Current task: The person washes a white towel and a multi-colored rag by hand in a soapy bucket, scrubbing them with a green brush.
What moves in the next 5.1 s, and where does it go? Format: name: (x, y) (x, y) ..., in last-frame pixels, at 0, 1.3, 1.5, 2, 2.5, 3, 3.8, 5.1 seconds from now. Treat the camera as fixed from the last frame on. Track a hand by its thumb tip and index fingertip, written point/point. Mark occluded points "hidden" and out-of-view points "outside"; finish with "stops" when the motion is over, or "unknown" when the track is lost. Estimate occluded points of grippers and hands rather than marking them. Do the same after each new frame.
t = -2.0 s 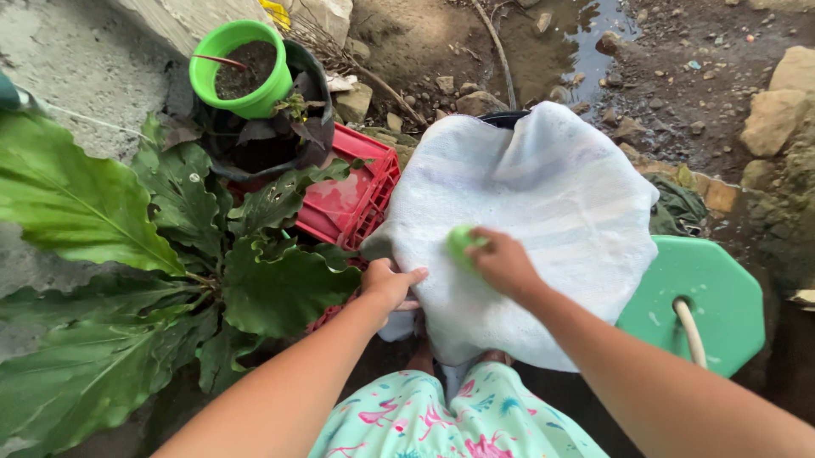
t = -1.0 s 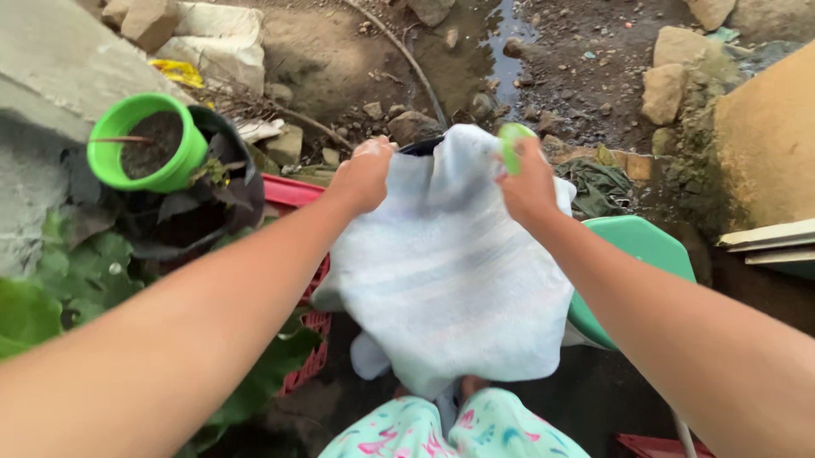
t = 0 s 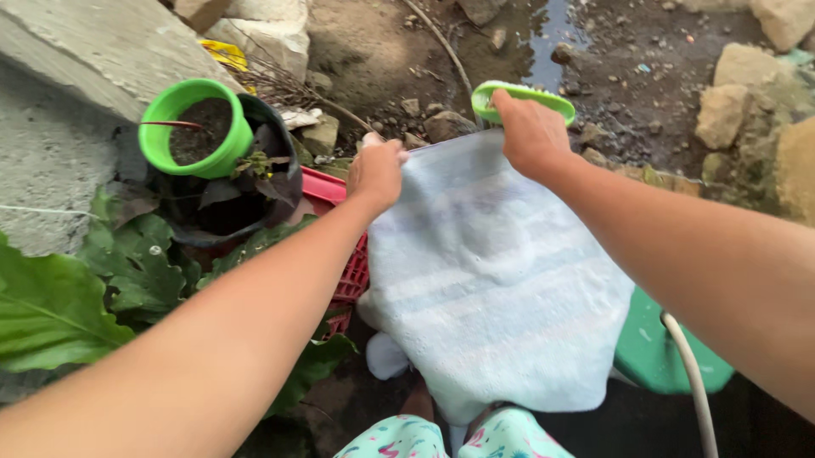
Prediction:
white towel with pale blue stripes: (499, 270) (499, 270) (490, 269) (489, 269) (488, 272) (478, 267) (462, 272) (496, 228)
green scrub brush: (522, 103) (489, 247) (568, 203) (577, 263) (569, 300) (547, 330) (611, 355) (583, 286)
left hand: (400, 154)/(401, 154) (402, 254)/(389, 192) (402, 254)/(390, 192) (402, 254)/(389, 192) (413, 306)/(388, 251) (436, 341)/(388, 287) (412, 358)/(418, 373) (402, 253)/(407, 238)
right hand: (513, 127)/(501, 110) (491, 253)/(491, 236) (552, 220)/(558, 209) (566, 267)/(577, 252) (556, 293)/(565, 284) (538, 323)/(544, 307) (603, 345)/(608, 342) (643, 245)/(597, 206)

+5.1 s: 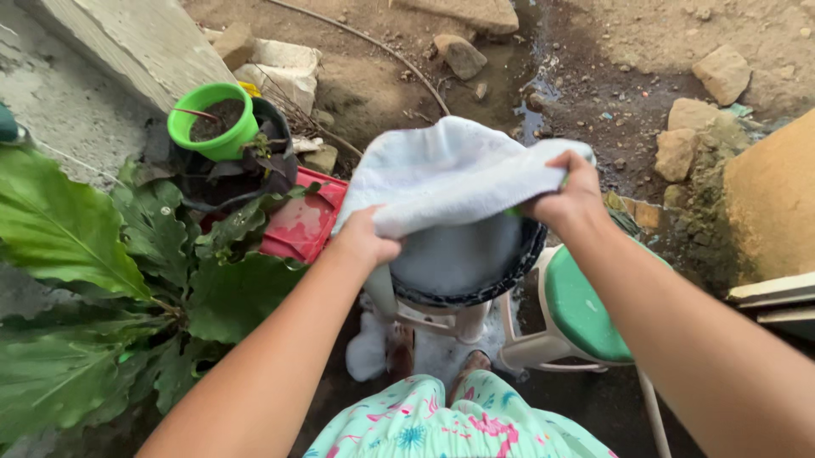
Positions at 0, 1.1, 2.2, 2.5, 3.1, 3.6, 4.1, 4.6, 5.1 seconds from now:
white towel with pale blue stripes: (456, 176) (459, 185) (451, 209) (442, 211) (445, 210) (444, 210) (448, 212) (465, 212) (469, 209)
green scrub brush: (520, 209) (559, 212) (470, 249) (487, 269) (503, 264) (493, 264) (501, 254) (464, 255) (433, 246)
left hand: (385, 206)/(390, 200) (366, 190)/(370, 177) (383, 268)/(386, 263) (373, 267)/(376, 264) (377, 269)/(380, 267) (379, 270)/(382, 267) (382, 272)/(387, 270) (368, 259)/(394, 278) (374, 258)/(401, 275)
right hand: (551, 162)/(525, 151) (538, 199)/(536, 179) (469, 240)/(463, 251) (483, 256)/(486, 268) (486, 254)/(496, 260) (480, 257)/(488, 265) (491, 250)/(500, 252) (465, 246)/(465, 246) (441, 239)/(442, 233)

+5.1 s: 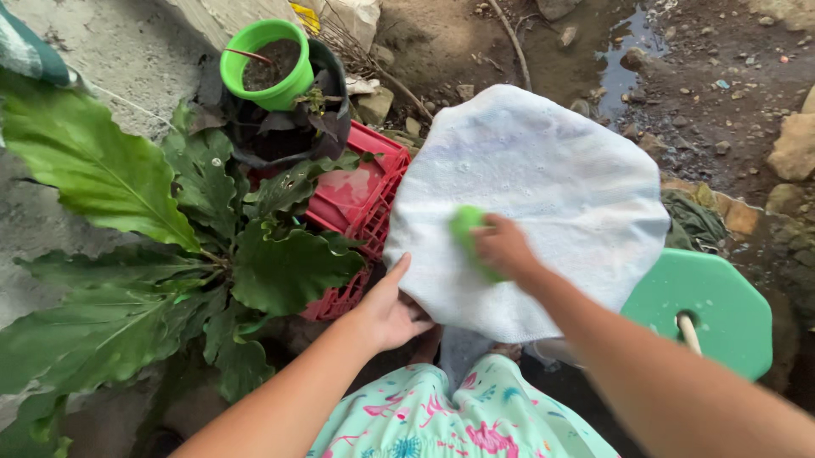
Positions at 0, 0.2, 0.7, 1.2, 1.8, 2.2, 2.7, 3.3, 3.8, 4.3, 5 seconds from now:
white towel with pale blue stripes: (525, 211) (515, 211) (509, 214) (501, 211) (503, 208) (502, 209) (502, 207) (503, 217) (513, 216) (503, 225) (496, 227)
green scrub brush: (474, 239) (587, 217) (577, 240) (567, 286) (609, 284) (580, 291) (554, 283) (596, 261) (536, 250) (706, 162) (677, 160)
left hand: (406, 254)/(433, 271) (401, 255)/(426, 268) (400, 258)/(425, 270) (393, 255)/(417, 266) (393, 250)/(417, 259) (395, 249)/(416, 260) (397, 248)/(419, 260) (396, 261)/(417, 271) (400, 272)/(418, 283) (437, 185)/(425, 179) (531, 114)/(491, 96)
right hand: (485, 235)/(486, 225) (571, 203)/(577, 202) (570, 228)/(574, 229) (560, 277)/(564, 268) (598, 279)/(607, 265) (579, 285)/(579, 274) (560, 273)/(559, 266) (593, 256)/(595, 255) (540, 246)/(541, 236) (635, 163)/(668, 134) (612, 187)/(630, 179)

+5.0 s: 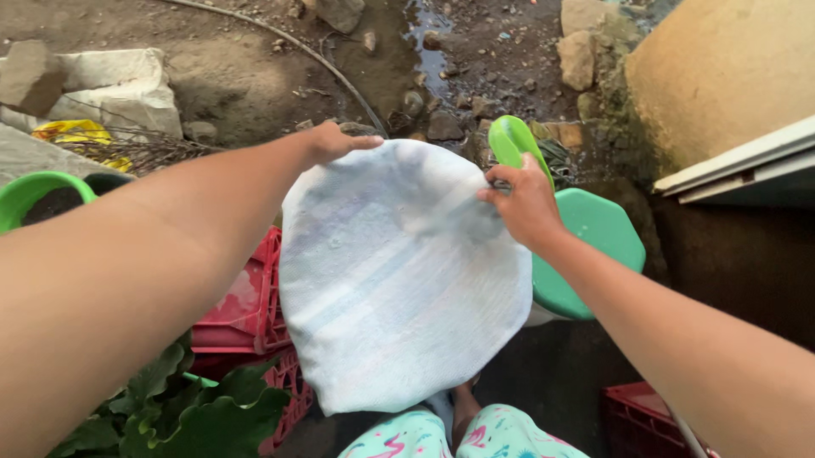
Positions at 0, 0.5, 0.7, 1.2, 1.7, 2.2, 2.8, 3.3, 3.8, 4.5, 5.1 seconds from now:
white towel with pale blue stripes: (402, 274) (401, 267) (407, 293) (419, 295) (410, 291) (403, 300) (378, 279) (369, 354) (443, 359) (427, 291) (425, 265)
green scrub brush: (520, 150) (543, 161) (553, 190) (492, 174) (497, 221) (498, 266) (484, 346) (598, 379) (690, 351) (676, 224) (567, 234)
left hand: (377, 148)/(331, 141) (358, 165)/(359, 155) (372, 202)/(376, 204) (384, 214)/(387, 209) (370, 198)/(377, 187) (370, 183)/(382, 177) (315, 138)/(327, 123) (29, 130)/(96, 97) (231, 227)/(253, 235) (267, 176)/(261, 156) (302, 189)/(292, 175)
right hand: (480, 197)/(491, 182) (497, 205)/(510, 192) (510, 229)/(521, 219) (467, 200)/(489, 168) (482, 216)/(497, 194) (480, 241)/(499, 247) (479, 326)/(491, 338) (530, 364)/(523, 362) (621, 314)/(581, 303) (646, 188)/(638, 207) (554, 213)/(559, 226)

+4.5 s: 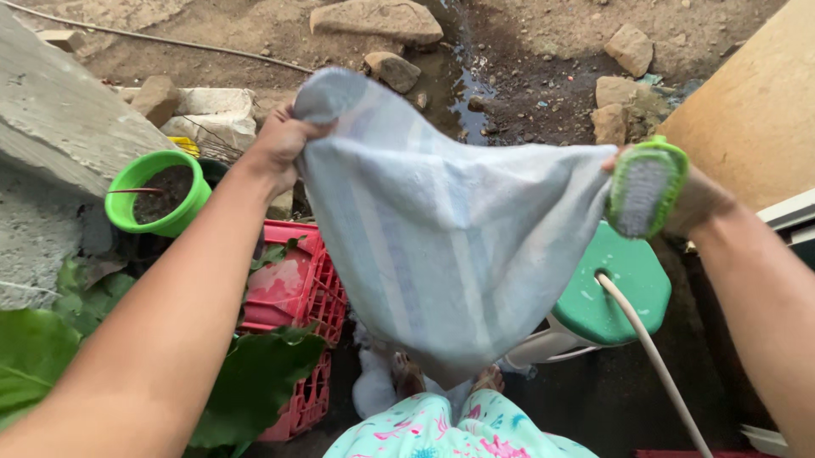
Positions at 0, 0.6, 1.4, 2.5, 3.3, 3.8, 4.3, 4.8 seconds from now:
white towel with pale blue stripes: (439, 229) (443, 243) (444, 245) (421, 248) (431, 249) (440, 249) (432, 241) (426, 239)
green scrub brush: (646, 190) (569, 225) (568, 274) (599, 203) (585, 315) (597, 312) (498, 288) (478, 263)
left hand: (334, 122)/(333, 109) (351, 171)/(345, 162) (370, 299)/(331, 289) (298, 236)/(303, 227) (330, 290)/(335, 296) (340, 299)/(341, 303) (345, 292)/(338, 297) (325, 287)/(325, 292)
right hand: (620, 160)/(615, 176) (558, 208)/(562, 219) (560, 248)/(554, 250) (573, 189)/(571, 201) (569, 297)/(554, 297) (587, 282)/(590, 298) (492, 305)/(505, 279) (460, 264)/(476, 256)

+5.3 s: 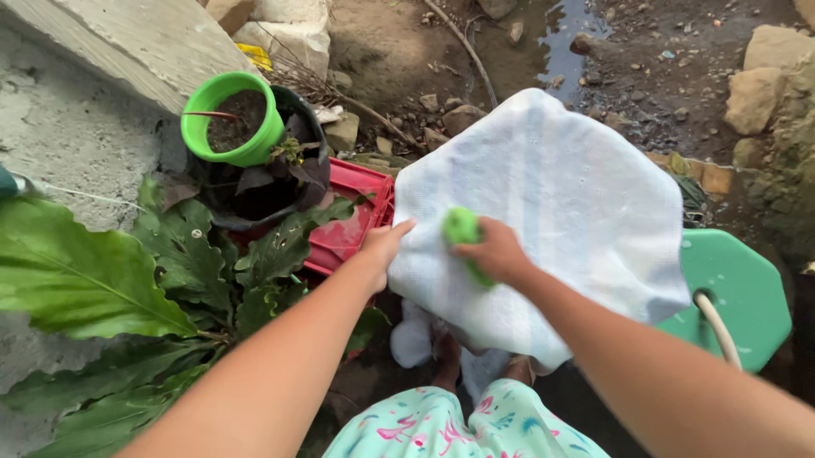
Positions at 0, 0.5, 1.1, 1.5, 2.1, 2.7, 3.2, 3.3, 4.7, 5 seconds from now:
white towel with pale blue stripes: (535, 223) (541, 223) (534, 227) (528, 225) (529, 232) (534, 228) (538, 228) (538, 225) (517, 229) (526, 232)
green scrub brush: (467, 243) (445, 217) (466, 198) (553, 156) (535, 174) (469, 249) (476, 256) (467, 281) (693, 283) (693, 220)
left hand: (411, 225)/(414, 232) (413, 224)/(414, 228) (411, 213)/(414, 202) (412, 188)/(416, 181) (410, 190)/(409, 170) (415, 207)/(415, 203) (416, 257)/(415, 260) (417, 262)/(416, 263) (406, 276)/(395, 276) (415, 219)/(415, 228)
right hand: (464, 247)/(476, 238) (453, 228)/(464, 221) (463, 210)/(468, 205) (534, 148)/(535, 156) (534, 180)/(538, 161) (493, 243)/(490, 224) (492, 255)/(493, 234) (477, 269)/(475, 252) (692, 283)/(695, 271) (654, 229)/(688, 238)

